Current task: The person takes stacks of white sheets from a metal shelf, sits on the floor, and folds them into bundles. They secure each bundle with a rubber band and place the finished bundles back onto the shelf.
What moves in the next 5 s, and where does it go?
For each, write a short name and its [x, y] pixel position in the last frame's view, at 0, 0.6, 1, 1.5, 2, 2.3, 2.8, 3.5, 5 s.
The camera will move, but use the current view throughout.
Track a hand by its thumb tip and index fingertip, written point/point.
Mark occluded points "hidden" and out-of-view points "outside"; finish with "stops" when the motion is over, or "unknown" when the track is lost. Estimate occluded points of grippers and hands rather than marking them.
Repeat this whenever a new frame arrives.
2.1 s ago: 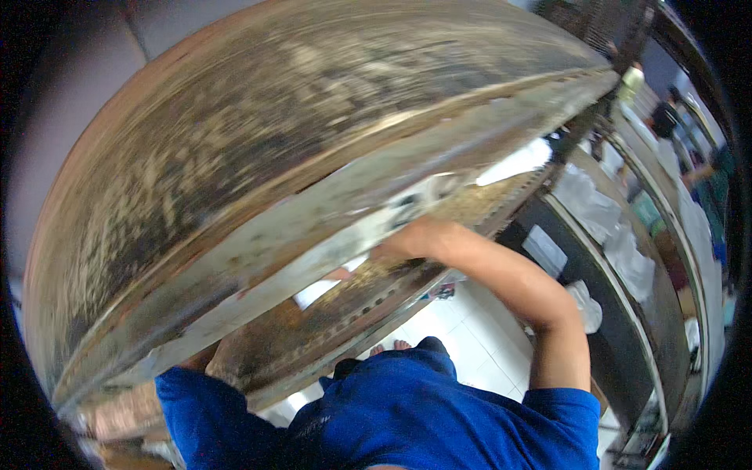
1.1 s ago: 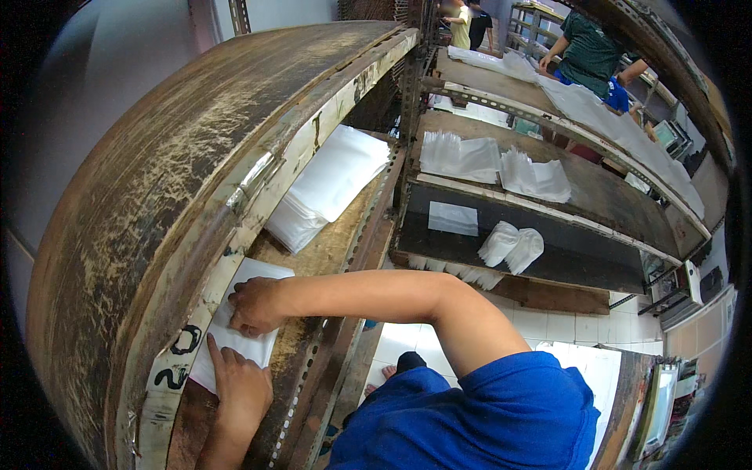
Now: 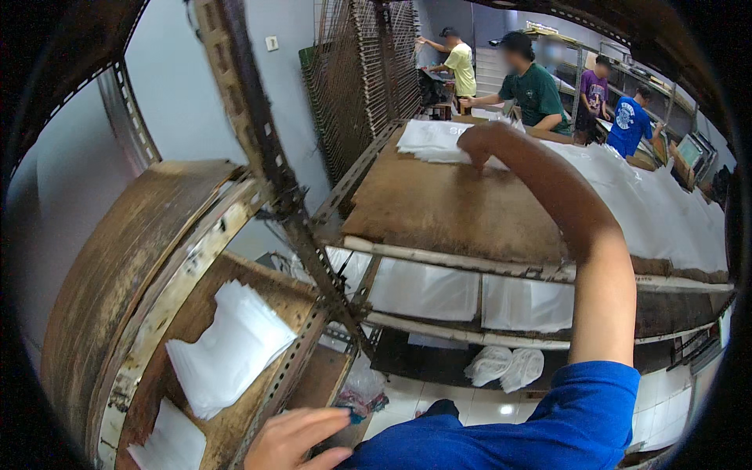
stack of white plastic sheets: [432, 140] [449, 132] [456, 132] [469, 135] [480, 120] [475, 132] [475, 131] [483, 150] [488, 153]
left hand: [344, 456]/[345, 422] [453, 162]/[441, 145] [454, 160]/[450, 161] [458, 138]/[455, 135] [438, 123]/[413, 103] [429, 149]/[411, 137] [429, 149]/[409, 141] [431, 173]/[418, 154] [433, 201]/[425, 187]
right hand: [485, 164]/[474, 151] [477, 156]/[469, 151] [488, 163]/[476, 155] [481, 143]/[480, 141] [500, 102]/[490, 89] [492, 117]/[476, 101] [501, 112]/[488, 96] [492, 134]/[448, 80] [528, 128]/[523, 118]

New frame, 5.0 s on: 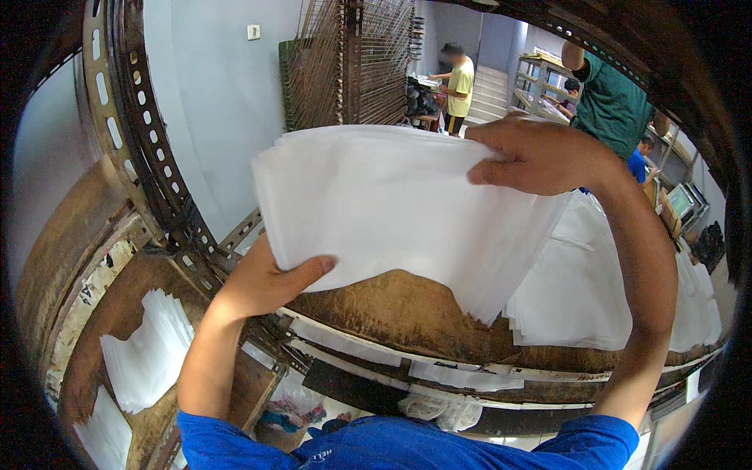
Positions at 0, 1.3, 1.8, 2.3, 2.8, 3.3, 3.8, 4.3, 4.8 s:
stack of white plastic sheets: [405, 206] [404, 210] [405, 179] [430, 210] [415, 205] [405, 192] [404, 192] [408, 194] [409, 201]
left hand: [327, 256]/[327, 233] [335, 219]/[335, 202] [314, 204]/[315, 192] [370, 263]/[355, 199] [364, 247]/[354, 197] [360, 244]/[358, 222] [333, 218]/[344, 209] [346, 224]/[347, 206] [371, 248]/[373, 219]
right hand: [477, 176]/[476, 159] [391, 184]/[353, 93] [457, 127]/[471, 120] [403, 152]/[416, 91] [348, 96]/[374, 89] [319, 67]/[354, 112] [351, 90]/[360, 85] [449, 162]/[447, 152] [397, 134]/[415, 138]

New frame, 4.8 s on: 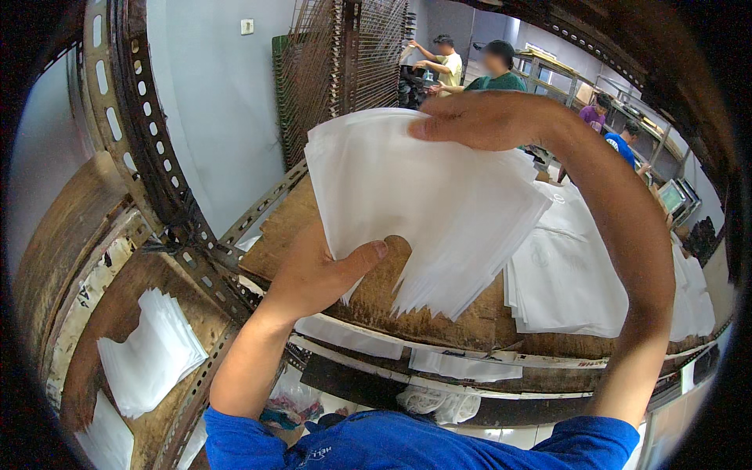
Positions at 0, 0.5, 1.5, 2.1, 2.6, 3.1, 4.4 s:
stack of white plastic sheets: [417, 194] [417, 189] [413, 169] [369, 174] [417, 119] [407, 190] [389, 198]
left hand: [382, 241]/[382, 212] [367, 222]/[365, 202] [323, 113]/[338, 83] [361, 103]/[329, 46] [343, 91]/[340, 69] [357, 155]/[365, 127] [346, 139]/[357, 124]
right hand: [407, 129]/[420, 133] [359, 112]/[376, 84] [433, 90]/[432, 32] [448, 73]/[445, 60] [505, 122]/[506, 115] [485, 194]/[484, 178] [491, 183]/[475, 132]

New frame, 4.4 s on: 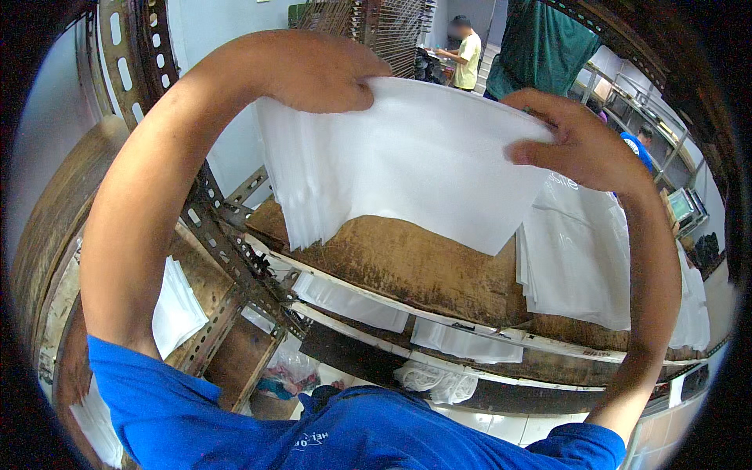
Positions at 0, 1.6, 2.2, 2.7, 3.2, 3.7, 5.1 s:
stack of white plastic sheets: [405, 159] [251, 343] [153, 461] [163, 455] [191, 394] [180, 420] [103, 411]
left hand: [365, 95]/[376, 82] [211, 352]/[202, 329] outside/[108, 421] [135, 439]/[115, 422] [106, 439]/[107, 426] [127, 447]/[132, 434] [89, 428]/[89, 421]
right hand: [511, 152]/[497, 101] [322, 244]/[241, 176] [139, 427]/[135, 419] [140, 416]/[136, 407] [291, 351]/[254, 341] [292, 384]/[246, 384] [85, 376]/[83, 347]

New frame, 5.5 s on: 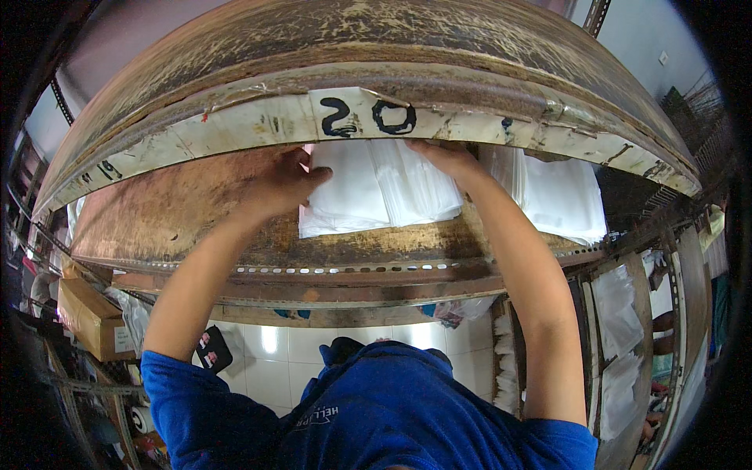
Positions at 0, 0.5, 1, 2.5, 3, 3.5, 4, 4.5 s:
stack of white plastic sheets: [378, 184] [372, 183] [368, 182] [322, 200] [295, 203] [274, 208] [267, 209] [308, 199]
stack of white plastic sheets: [341, 228] [341, 228] [341, 228] [343, 226] [335, 190] [324, 204] [318, 212] [310, 199]
left hand: [316, 172]/[305, 160] [319, 158]/[311, 165] [319, 147]/[316, 155] [319, 154]/[310, 149] [285, 172]/[290, 149] [295, 158]/[296, 165] [316, 154]/[307, 144] [273, 180]/[280, 181]
right hand: [402, 141]/[415, 121] [408, 136]/[424, 144] [402, 137]/[406, 145] [345, 185]/[363, 143] [306, 208]/[328, 158] [282, 226]/[301, 178] [268, 228]/[273, 191] [334, 221]/[370, 175]

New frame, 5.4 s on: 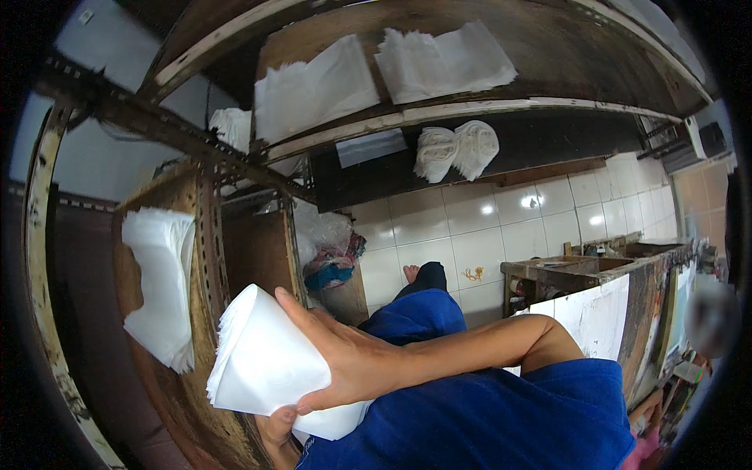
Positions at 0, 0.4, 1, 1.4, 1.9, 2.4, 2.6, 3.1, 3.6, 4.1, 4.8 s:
stack of white plastic sheets: [273, 358] [296, 296] [417, 277] [419, 273] [414, 255] [415, 253] [411, 250] [401, 256] [396, 268] [405, 274] [401, 268]
stack of white plastic sheets: [273, 358] [296, 296] [417, 277] [419, 273] [414, 255] [415, 253] [411, 250] [401, 256] [396, 268] [405, 274] [401, 268]
yellow rubber band: hidden hidden hidden hidden [480, 280] [481, 284] [475, 267] [430, 265] [414, 275] [402, 281] [396, 275]
left hand: [278, 395]/[270, 364] [291, 322]/[291, 296] [403, 280]/[409, 282] [407, 269]/[411, 270] [397, 255]/[405, 252] [403, 253]/[409, 248] [401, 256]/[407, 243] [390, 269]/[390, 237] [385, 285]/[382, 251] [400, 286]/[404, 259] [391, 283]/[390, 256]
right hand: [310, 402]/[290, 286] [331, 329]/[351, 219] [417, 276]/[452, 264] [473, 291]/[471, 292] [478, 278]/[481, 281] [481, 280]/[481, 283] [475, 266]/[479, 266] [438, 264]/[434, 261] [411, 280]/[414, 249] [407, 283]/[404, 256] [421, 275]/[416, 274]

